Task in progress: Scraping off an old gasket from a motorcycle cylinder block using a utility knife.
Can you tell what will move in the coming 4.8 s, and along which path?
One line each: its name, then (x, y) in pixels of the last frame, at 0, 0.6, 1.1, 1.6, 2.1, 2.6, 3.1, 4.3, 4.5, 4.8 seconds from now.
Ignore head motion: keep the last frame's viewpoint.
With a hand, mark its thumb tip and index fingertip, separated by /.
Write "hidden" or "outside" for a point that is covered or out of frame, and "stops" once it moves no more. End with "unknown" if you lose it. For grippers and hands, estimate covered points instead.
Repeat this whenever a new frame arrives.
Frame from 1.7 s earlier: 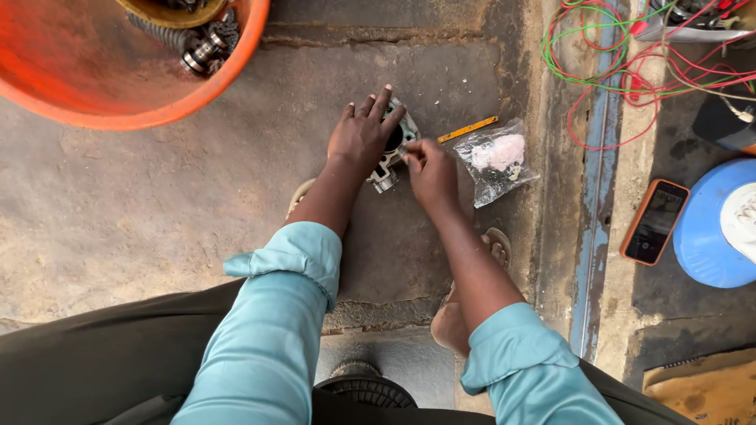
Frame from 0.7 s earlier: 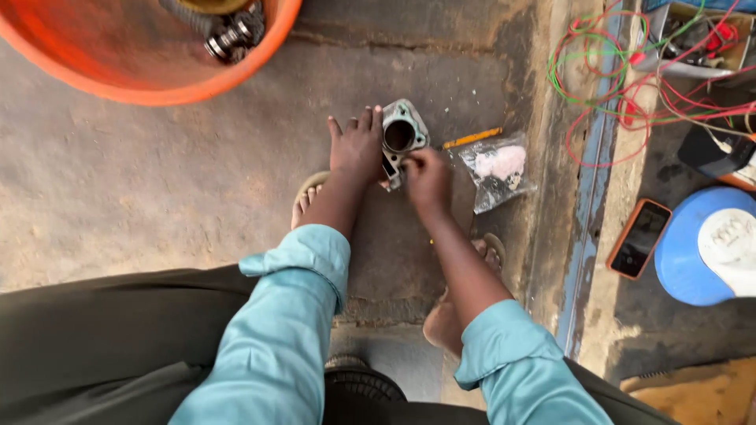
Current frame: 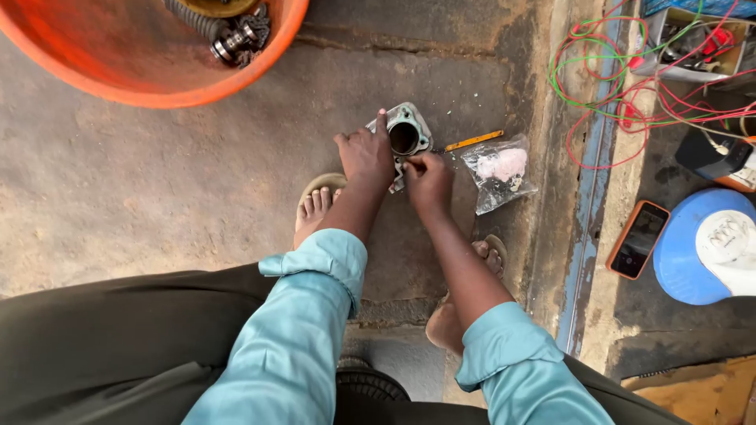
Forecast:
yellow utility knife: hidden hidden (437, 219) (430, 221) (418, 215) (413, 211) (413, 213) (421, 210) stops
left hand: (384, 167)/(377, 110) (388, 184)/(379, 112) (384, 174)/(375, 110) (384, 180)/(369, 124) (391, 189)/(399, 114) (390, 176)/(395, 117) stops
right hand: (407, 165)/(412, 160) (422, 155)/(424, 150) (425, 153)/(428, 148) (423, 152)/(427, 147) (420, 156)/(423, 153) (421, 155)/(424, 153) (422, 156)/(425, 153) (428, 151)/(430, 151) stops

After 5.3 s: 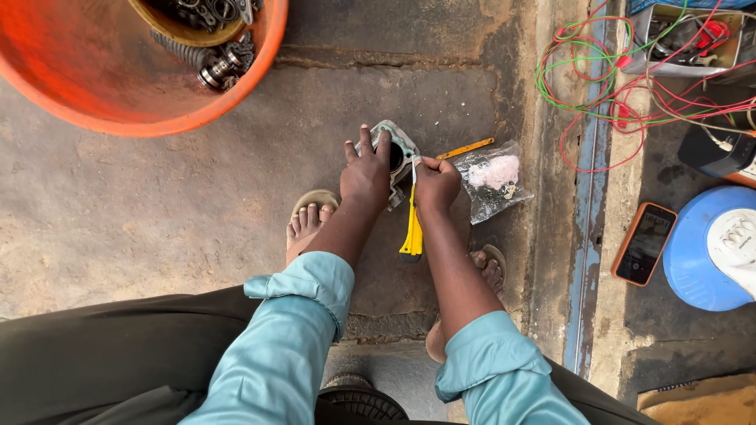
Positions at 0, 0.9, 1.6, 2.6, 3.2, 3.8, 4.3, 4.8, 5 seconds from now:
silver motorcycle cylinder block: (392, 161) (392, 162) (393, 162) (390, 160) (389, 161) (387, 150) (372, 147) (372, 151) (378, 162)
yellow utility knife: (412, 220) (414, 220) (415, 218) (425, 220) (446, 201) (432, 227) stops
left hand: (377, 182)/(382, 130) (379, 183)/(382, 133) (379, 183)/(382, 130) (367, 168)/(391, 129) (374, 190)/(394, 132) (400, 156)/(380, 119) (391, 165)/(389, 153) (393, 154)/(385, 142) (393, 131)/(384, 133)
right hand: (418, 161)/(422, 159) (416, 160)/(420, 158) (417, 159)/(420, 157) (411, 167)/(412, 163) (447, 144)/(448, 141) (428, 173)/(429, 173) (431, 176)/(430, 176) (428, 178)/(427, 180) (427, 178)/(427, 182)

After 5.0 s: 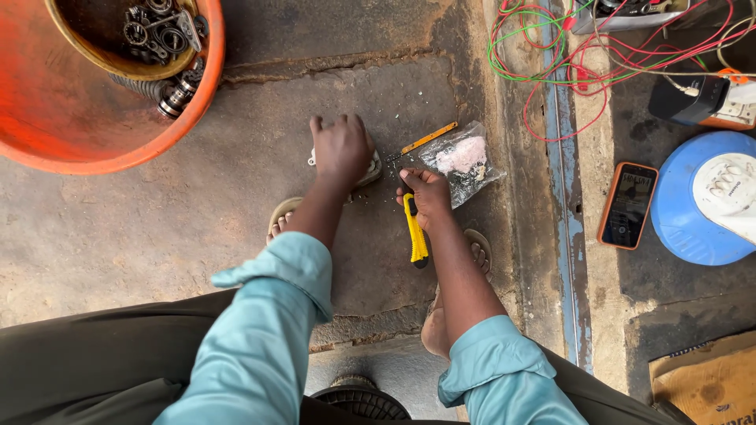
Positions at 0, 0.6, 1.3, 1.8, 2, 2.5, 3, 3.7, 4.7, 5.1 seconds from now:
silver motorcycle cylinder block: (351, 162) (349, 168) (362, 181) (368, 180) stops
yellow utility knife: (415, 223) (410, 220) (413, 233) (408, 245) (395, 190) hidden hidden hidden hidden hidden
left hand: (360, 130)/(353, 134) (386, 142)/(366, 127) (370, 210)/(342, 141) (386, 211)/(338, 141) (384, 207)/(340, 142) stops
right hand: (402, 171)/(403, 175) (414, 169)/(412, 172) (387, 184)/(392, 166) (387, 180)/(394, 167) (386, 182)/(391, 170) stops

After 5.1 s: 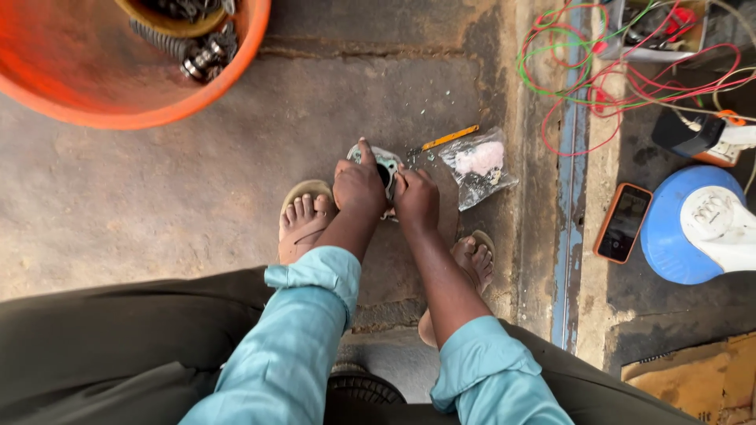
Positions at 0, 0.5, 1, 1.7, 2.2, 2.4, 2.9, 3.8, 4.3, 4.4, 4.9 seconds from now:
left hand: (389, 202)/(357, 137) (390, 206)/(357, 137) (387, 199)/(357, 137) (381, 193)/(354, 126) (381, 219)/(359, 134) stops

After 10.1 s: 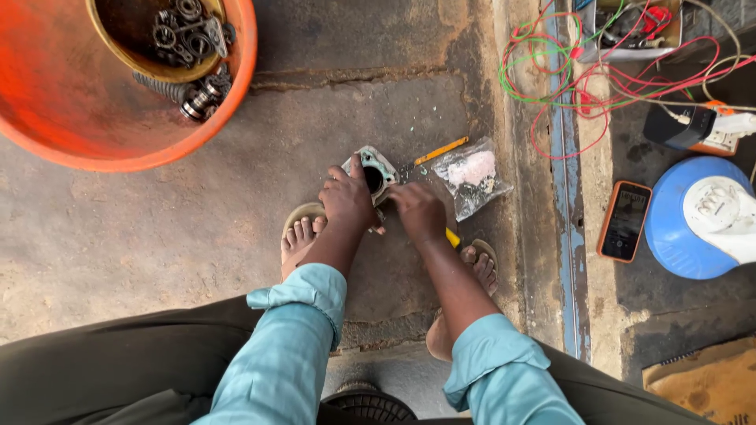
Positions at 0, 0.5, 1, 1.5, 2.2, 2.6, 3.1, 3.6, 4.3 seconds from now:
silver motorcycle cylinder block: (370, 179) (370, 180) (371, 181) (371, 178) (372, 180) (371, 179) (364, 165) (357, 154) (362, 156)
yellow utility knife: (449, 235) (402, 183) (404, 184) (413, 233) (405, 232) hidden hidden hidden hidden
left hand: (381, 232)/(349, 153) (382, 235)/(350, 154) (383, 233)/(350, 153) (383, 231)/(350, 152) (383, 233)/(349, 151) (381, 234)/(348, 152) (346, 177)/(363, 130) (377, 186)/(320, 130) (364, 198)/(336, 121)
right hand: (393, 195)/(394, 189) (399, 188)/(405, 172) (400, 188)/(405, 182) (404, 182)/(407, 180) (394, 175)/(398, 178) (399, 169)/(403, 166) (404, 161)/(408, 157) (380, 162)/(384, 157) (384, 161)/(390, 160)

